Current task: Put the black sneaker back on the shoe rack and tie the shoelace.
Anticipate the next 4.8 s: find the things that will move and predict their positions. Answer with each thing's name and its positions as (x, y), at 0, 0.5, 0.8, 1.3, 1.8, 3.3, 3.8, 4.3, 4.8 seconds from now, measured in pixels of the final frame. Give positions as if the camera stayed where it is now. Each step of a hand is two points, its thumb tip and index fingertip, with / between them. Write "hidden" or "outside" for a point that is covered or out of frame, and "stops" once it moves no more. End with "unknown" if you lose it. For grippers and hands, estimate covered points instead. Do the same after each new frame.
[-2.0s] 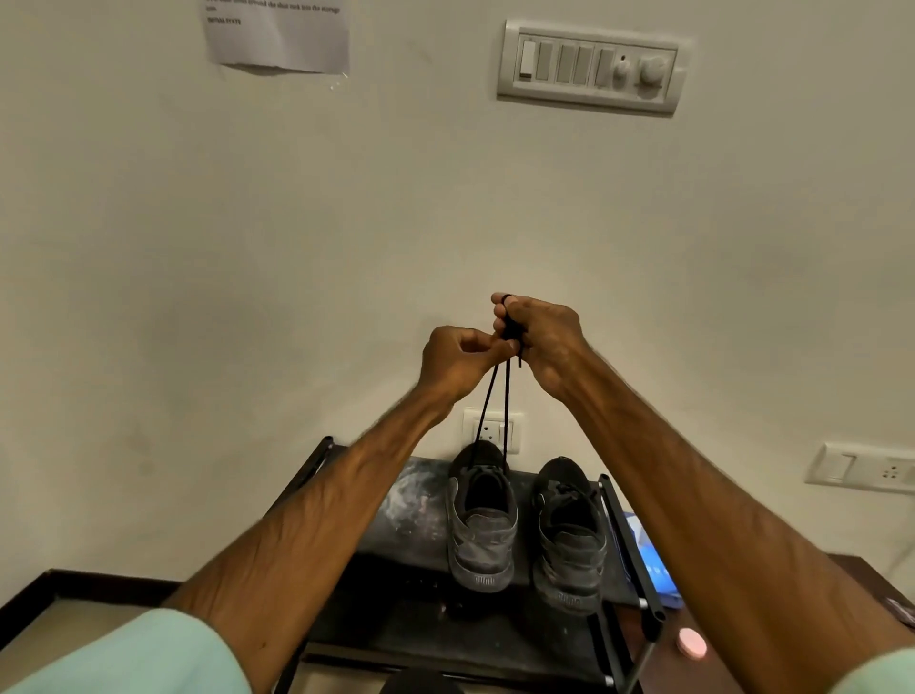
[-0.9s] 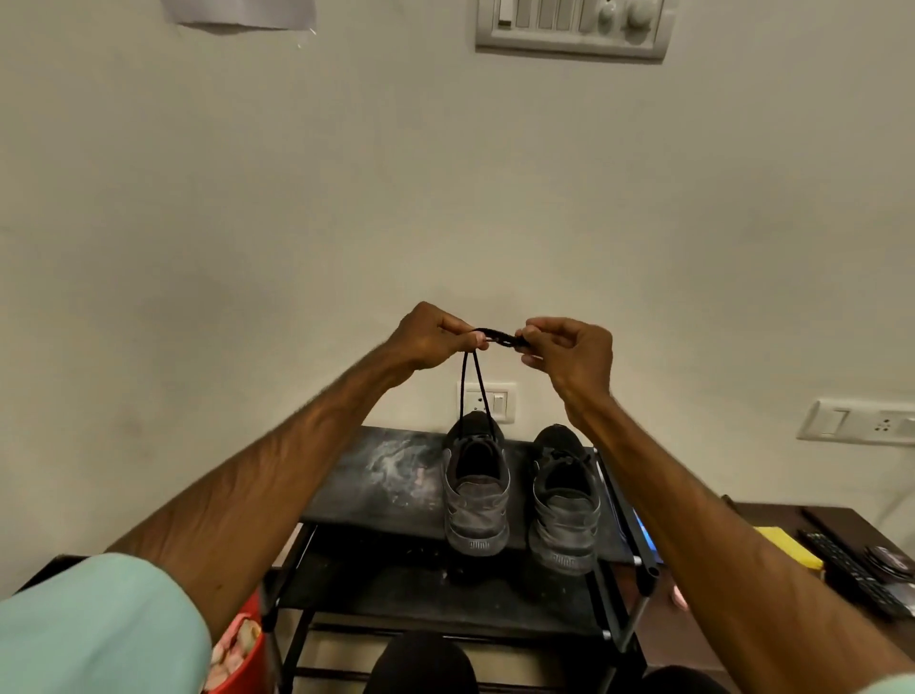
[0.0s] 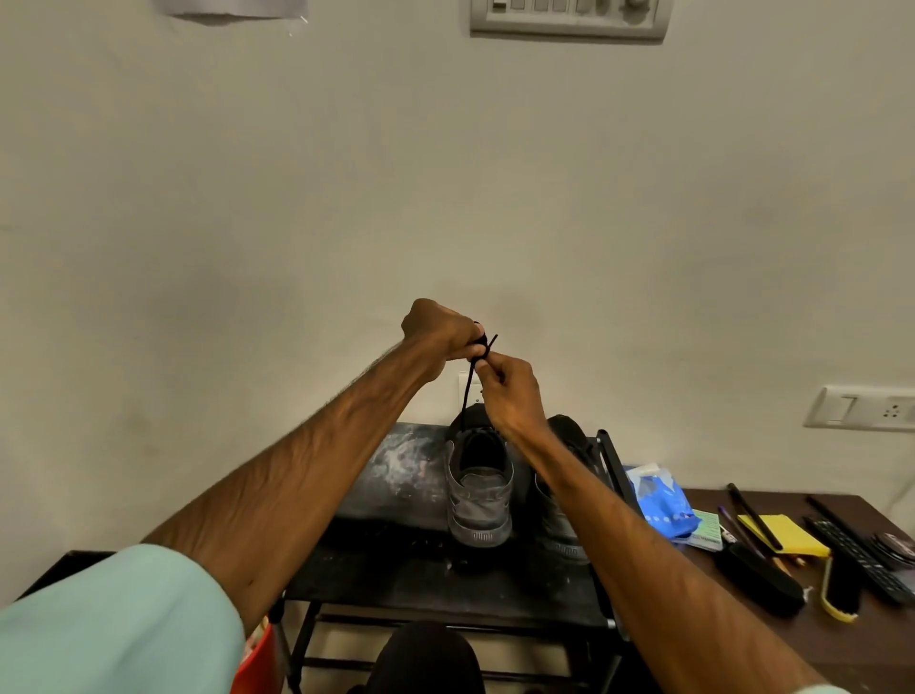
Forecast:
left hand: (481, 337)/(473, 336) (472, 344)/(467, 344) (478, 404)/(473, 394) (496, 414)/(492, 419) (471, 434)/(480, 423) (485, 458)/(459, 417) (474, 442)/(464, 421) (487, 448)/(463, 427) (472, 444)/(467, 427)
right hand: (483, 361)/(471, 380) (481, 360)/(476, 372) (496, 361)/(486, 366) (506, 382)/(501, 378) (487, 433)/(481, 428) (491, 456)/(493, 454) (491, 462)/(490, 462) (483, 451)/(487, 438) (493, 450)/(494, 442)

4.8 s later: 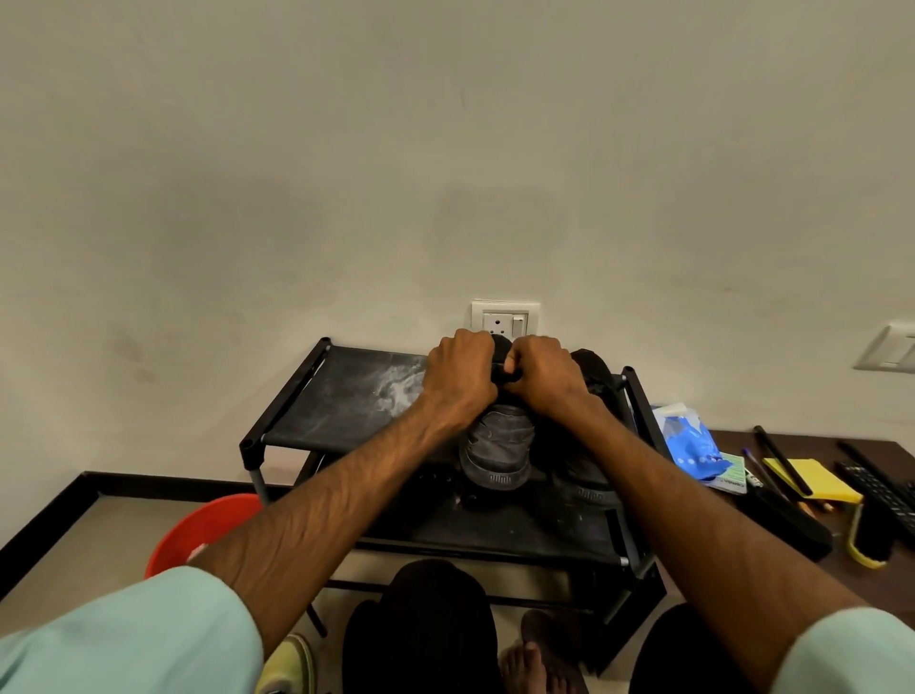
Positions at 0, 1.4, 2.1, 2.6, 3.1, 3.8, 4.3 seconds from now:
black sneaker: (497, 418) (498, 417) (502, 412) (504, 413) (521, 417) outside outside
black sneaker: (583, 436) (583, 436) (605, 430) (615, 438) (611, 434) outside outside
left hand: (487, 378)/(481, 359) (491, 392)/(468, 361) (525, 455)/(495, 421) (531, 461)/(497, 423) (545, 468)/(516, 434) outside/(910, 531) outside
right hand: (509, 385)/(511, 376) (549, 394)/(532, 373) (563, 453)/(578, 419) (559, 457)/(581, 419) (574, 461)/(597, 449) outside outside

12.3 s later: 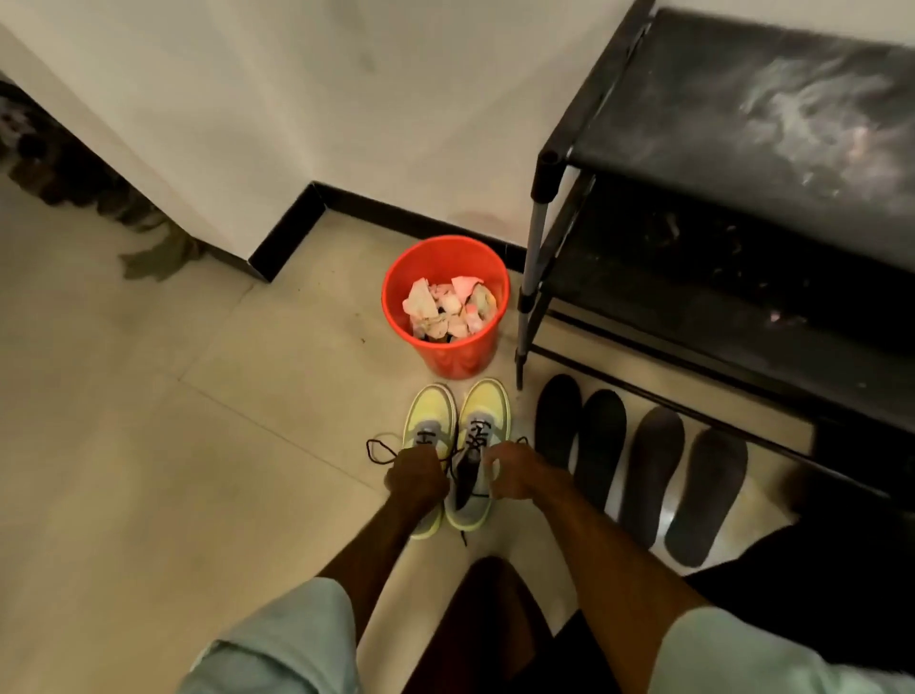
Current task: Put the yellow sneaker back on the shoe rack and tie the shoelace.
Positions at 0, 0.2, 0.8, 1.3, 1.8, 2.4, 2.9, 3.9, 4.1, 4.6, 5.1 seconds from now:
yellow and grey sneaker: (427, 442) (427, 442) (425, 448) (429, 452) (413, 487) (241, 327) hidden outside outside outside outside
yellow and grey sneaker: (479, 451) (479, 451) (475, 443) (489, 448) (491, 484) (482, 367) hidden outside outside hidden hidden
left hand: (442, 479)/(428, 462) (437, 525)/(413, 495) (414, 531)/(412, 518) (433, 513)/(418, 499) (427, 507)/(407, 473) (290, 571)/(141, 326) unknown
right hand: (495, 492)/(490, 467) (504, 524)/(480, 466) (474, 506)/(467, 481) (491, 518)/(495, 481) (480, 507)/(484, 444) (466, 504)/(513, 236) unknown

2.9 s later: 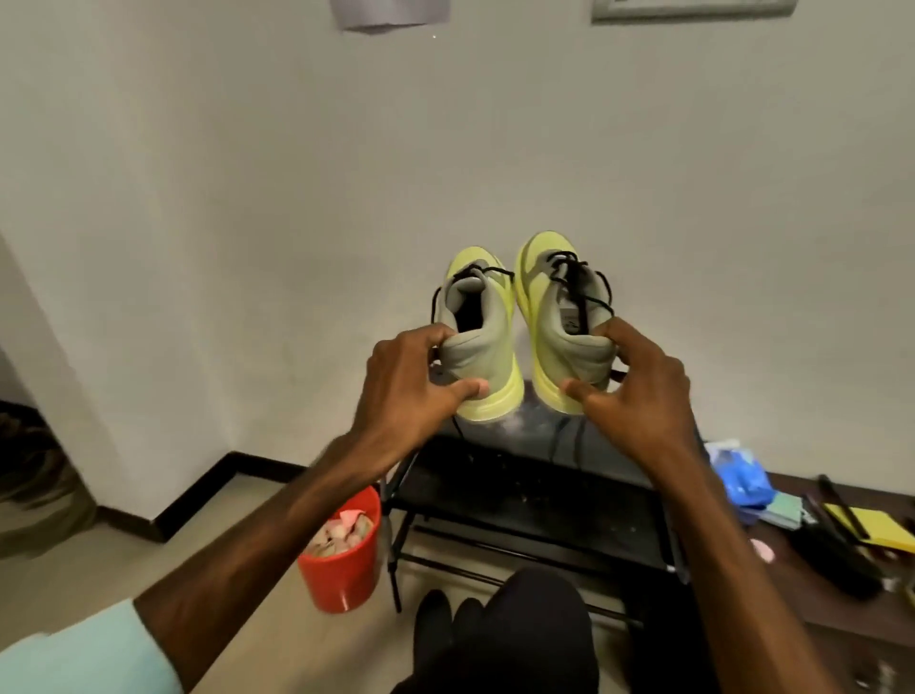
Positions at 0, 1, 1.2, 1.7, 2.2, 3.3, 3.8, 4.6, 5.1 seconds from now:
yellow and grey sneaker: (479, 333) (533, 410) stops
yellow and grey sneaker: (563, 323) (620, 411) (623, 410) (626, 421) (626, 434) (628, 421) (621, 422) (622, 415) (621, 412)
left hand: (493, 389)/(465, 357) (535, 431)/(528, 401) (531, 434)/(524, 401) (587, 460)/(589, 425) (607, 469)/(617, 450) (614, 399)/(614, 377) (609, 403)/(608, 379) (595, 396)/(624, 374) (611, 370)/(624, 368)
right hand: (563, 387)/(588, 348) (606, 457)/(624, 428) (606, 457)/(627, 419) (621, 484)/(653, 437) (645, 514)/(659, 475) (664, 404)/(658, 389) (630, 397)/(635, 390) (631, 395)/(635, 390) (632, 390)/(634, 390)

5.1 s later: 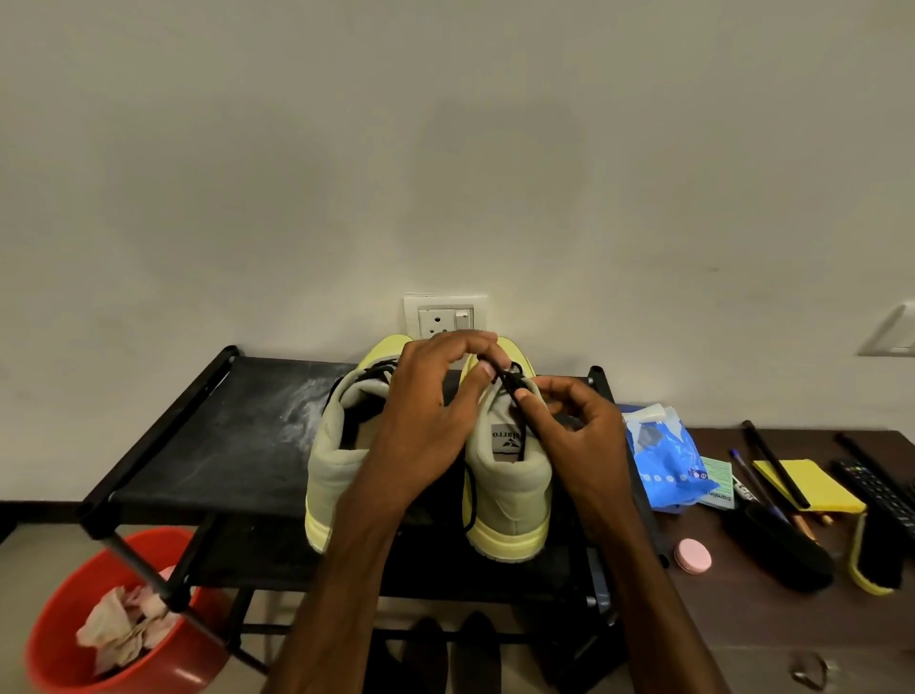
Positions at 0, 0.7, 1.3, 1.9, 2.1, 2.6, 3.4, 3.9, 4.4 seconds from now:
left hand: (488, 366)/(508, 362) (334, 286)/(334, 281) (478, 395)/(498, 374) (468, 408)/(469, 406) (468, 382)/(474, 379) (511, 393)/(501, 359) (512, 393)/(503, 352) (500, 398)/(489, 398) (505, 394)/(502, 391)
right hand: (527, 389)/(532, 381) (522, 395)/(529, 383) (523, 395)/(531, 381) (529, 395)/(538, 383) (528, 398)/(537, 380) (523, 396)/(532, 375) (545, 406)/(550, 379) (536, 401)/(538, 388) (533, 398)/(534, 381)

